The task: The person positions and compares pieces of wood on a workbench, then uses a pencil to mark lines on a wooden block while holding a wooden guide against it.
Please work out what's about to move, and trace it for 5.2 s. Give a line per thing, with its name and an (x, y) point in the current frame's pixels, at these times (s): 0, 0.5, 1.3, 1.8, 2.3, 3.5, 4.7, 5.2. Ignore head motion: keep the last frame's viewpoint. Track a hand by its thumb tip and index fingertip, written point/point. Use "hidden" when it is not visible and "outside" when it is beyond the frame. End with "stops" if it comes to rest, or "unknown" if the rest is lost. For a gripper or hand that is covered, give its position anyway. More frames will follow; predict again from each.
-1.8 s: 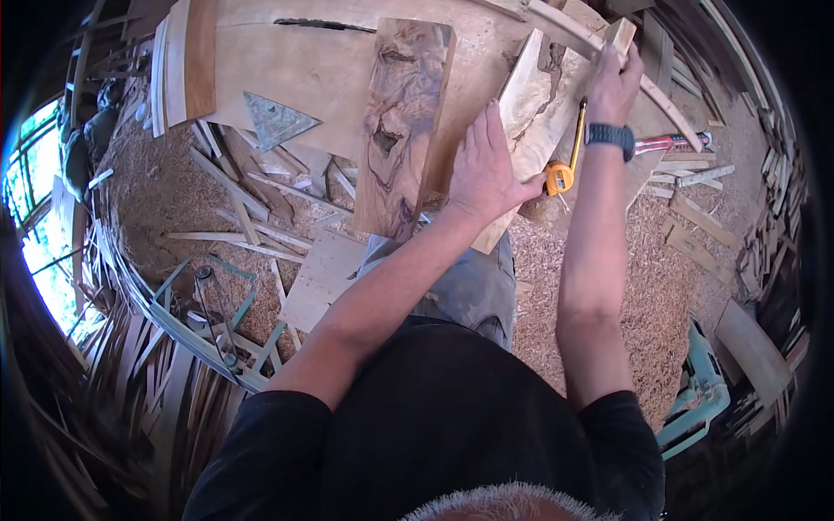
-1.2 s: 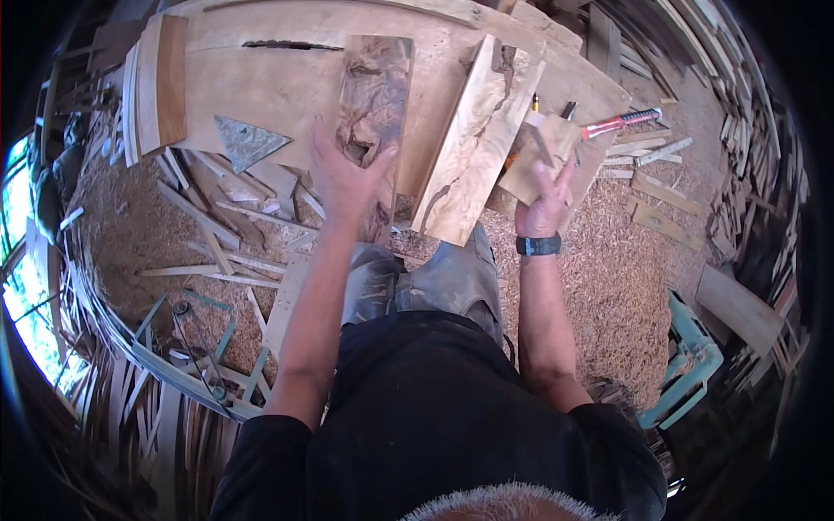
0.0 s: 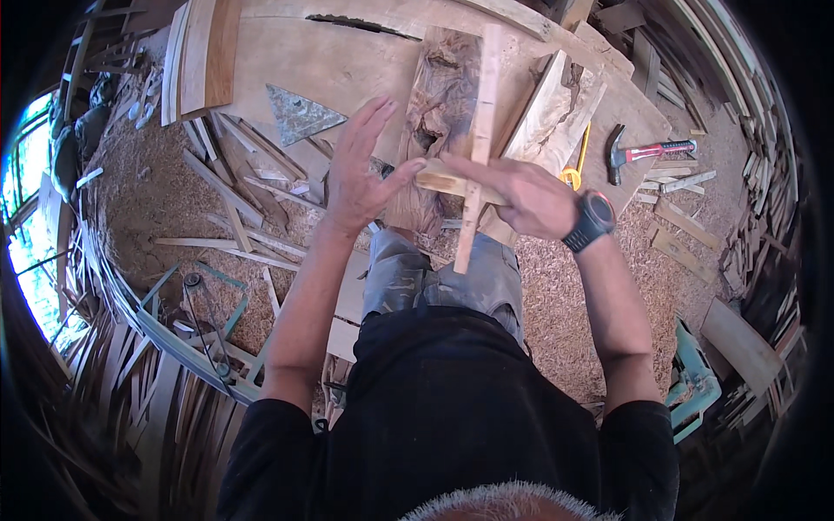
dark knotty wood block: (437, 130) (441, 117) (420, 127) (372, 112) (362, 93) (376, 89) (394, 90) (380, 99)
cross-shaped wooden marking gauge: (469, 185) (647, 70) (667, 153) (550, 85) (453, 97) (427, 94) (440, 102) (407, 80)
left hand: (409, 150)/(380, 99) (462, 153)/(389, 110) (439, 153)/(395, 104) (342, 112)/(389, 64) (333, 91)/(376, 60) (348, 30)/(272, 38) (351, 26)/(290, 25) (346, 30)/(281, 31)
right hand: (519, 197)/(459, 145) (632, 90)/(665, 58) (662, 154)/(680, 138) (541, 97)/(570, 64) (452, 116)/(449, 66) (424, 99)/(419, 73) (419, 96)/(414, 65) (394, 82)/(397, 52)

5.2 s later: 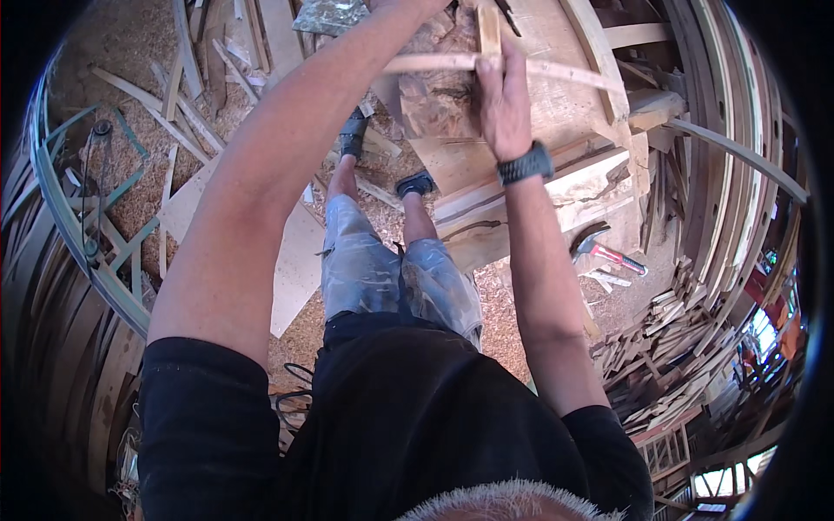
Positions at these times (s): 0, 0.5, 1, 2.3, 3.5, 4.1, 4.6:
dark knotty wood block: (438, 52) (432, 55) (436, 58) (437, 54) (429, 56) (416, 45) (399, 25)
cross-shaped wooden marking gauge: (490, 61) (484, 84) (487, 105) (489, 128) (483, 135) (475, 38) (510, 163)
right hand: (483, 55)/(502, 31) (474, 83)/(508, 45) (475, 94)/(503, 55) (476, 120)/(502, 82) (470, 132)/(496, 98) (459, 48)/(487, 26) (504, 176)/(539, 135)

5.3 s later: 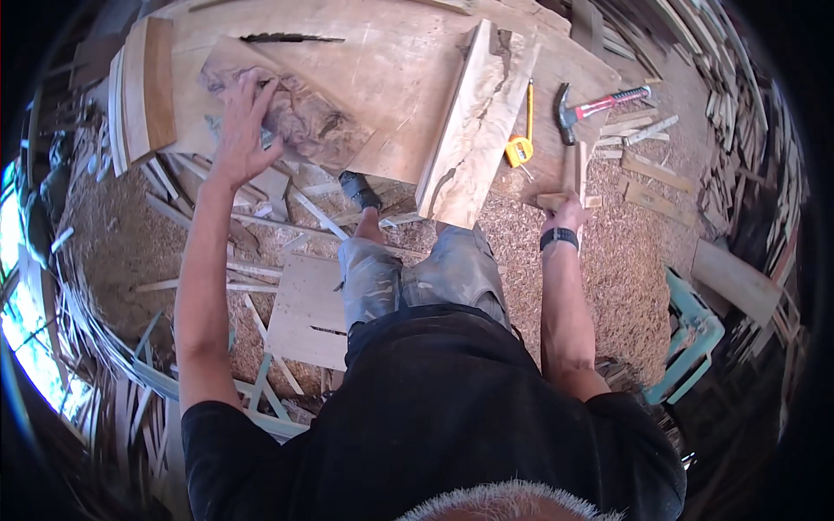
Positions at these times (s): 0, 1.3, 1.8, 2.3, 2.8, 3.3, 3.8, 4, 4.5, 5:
dark knotty wood block: (287, 104) (354, 62) (343, 80) (364, 84) (378, 91) (388, 92) (396, 97) (395, 96) (393, 103) (402, 101)
cross-shaped wooden marking gauge: (573, 195) (562, 167) (570, 184) stops
gray triangular set square: (235, 132) hidden (331, 186) stops
left hand: (282, 127)/(271, 72) (381, 73)/(331, 35) (331, 106)/(308, 68) (351, 128)/(316, 87) (350, 126)/(330, 79) (363, 134)/(344, 81) (375, 143)/(361, 82) (378, 142)/(356, 80) (399, 148)/(369, 100) (406, 151)/(370, 103)
right hand: (569, 186)/(580, 192) (550, 183)/(583, 166) (484, 175)/(507, 161) (456, 175)/(489, 146) (454, 174)/(498, 142) (453, 178)/(501, 141) (463, 171)/(508, 141) (456, 174)/(515, 150) (450, 178)/(513, 158) (434, 167)/(507, 144)

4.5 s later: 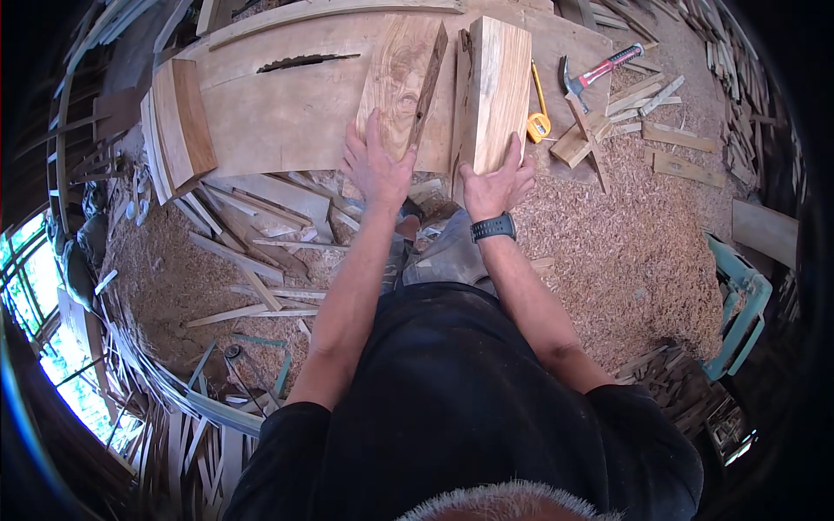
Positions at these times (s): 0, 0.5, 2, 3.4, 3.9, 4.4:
dark knotty wood block: (397, 104) (406, 102) (346, 56) (348, 107) (363, 77) (316, 78)
pale wood block with bark crack: (493, 107) (481, 105) (524, 50) (498, 80) (483, 67) (489, 66)
left hand: (413, 145)/(375, 106) (419, 148)/(376, 108) (376, 91)/(286, 65) (349, 163)/(300, 67) (358, 105)/(318, 20) (293, 86)/(260, 23)
right hand: (465, 165)/(520, 133) (448, 157)/(511, 122) (485, 81)/(616, 71) (504, 133)/(529, 19) (492, 112)/(532, 12) (491, 108)/(530, 10)

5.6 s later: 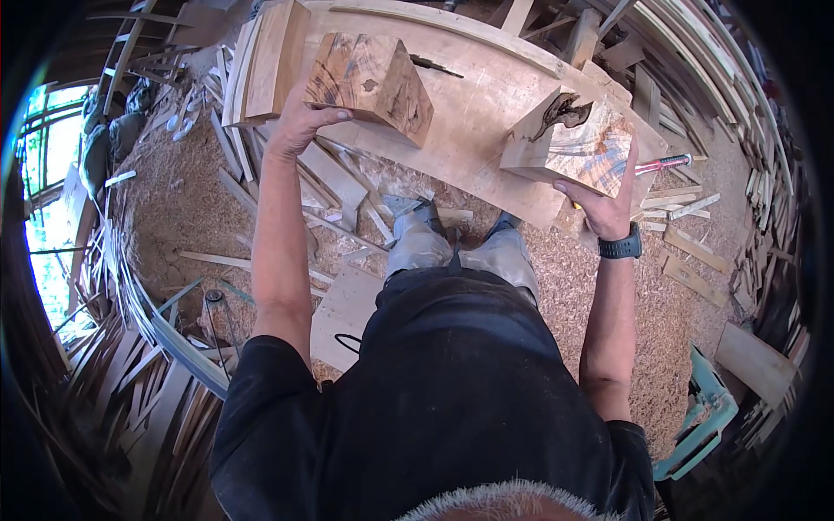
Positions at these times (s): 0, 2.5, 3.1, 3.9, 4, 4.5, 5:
pale wood block with bark crack: (571, 143) (560, 152) (560, 152) (560, 152) (571, 158) (559, 164) (548, 170)
left hand: (349, 113)/(342, 57) (360, 165)/(335, 156) (408, 237)/(398, 226) (554, 167)/(501, 112) (571, 164)/(530, 123) unknown
right hand: (558, 181)/(619, 120) (779, 175)/(766, 144) (585, 222)/(585, 217) (585, 165)/(589, 162) (596, 167)/(600, 163) (584, 162)/(574, 162) (626, 118)/(619, 120)

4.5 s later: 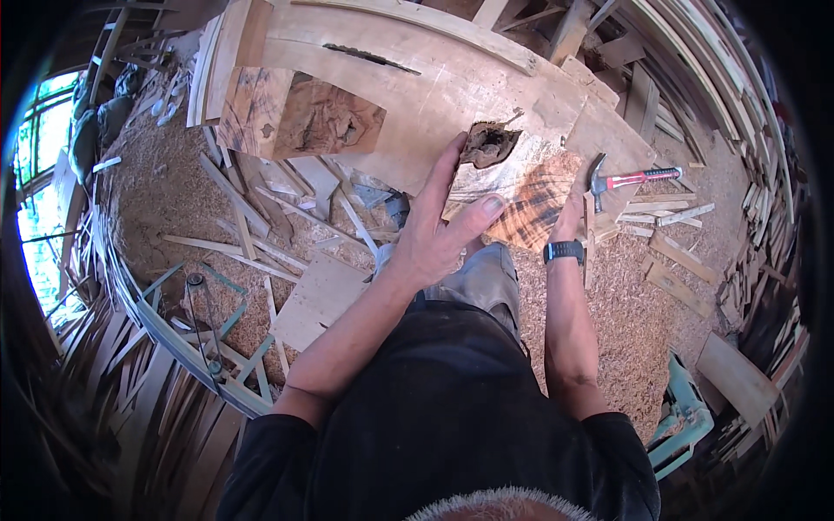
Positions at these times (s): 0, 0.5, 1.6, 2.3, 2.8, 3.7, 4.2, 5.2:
dark knotty wood block: (300, 115) (300, 115) (300, 115) (300, 115) (300, 115) (300, 115) (292, 112) (285, 177)
pale wood block with bark crack: (508, 190) (495, 196) (476, 233) (476, 233) (484, 224) (502, 173) stops
yellow pencil: hidden (616, 150) (584, 178) (595, 210) (600, 106) (425, 16) (383, 9) (300, 75)
right hand: (560, 171)/(549, 171) (607, 132)/(599, 134) (561, 170)/(549, 181) (581, 212)/(564, 225) (591, 87)/(563, 75) (393, 16)/(384, 35) (350, 13)/(343, 31) (274, 100)/(284, 115)

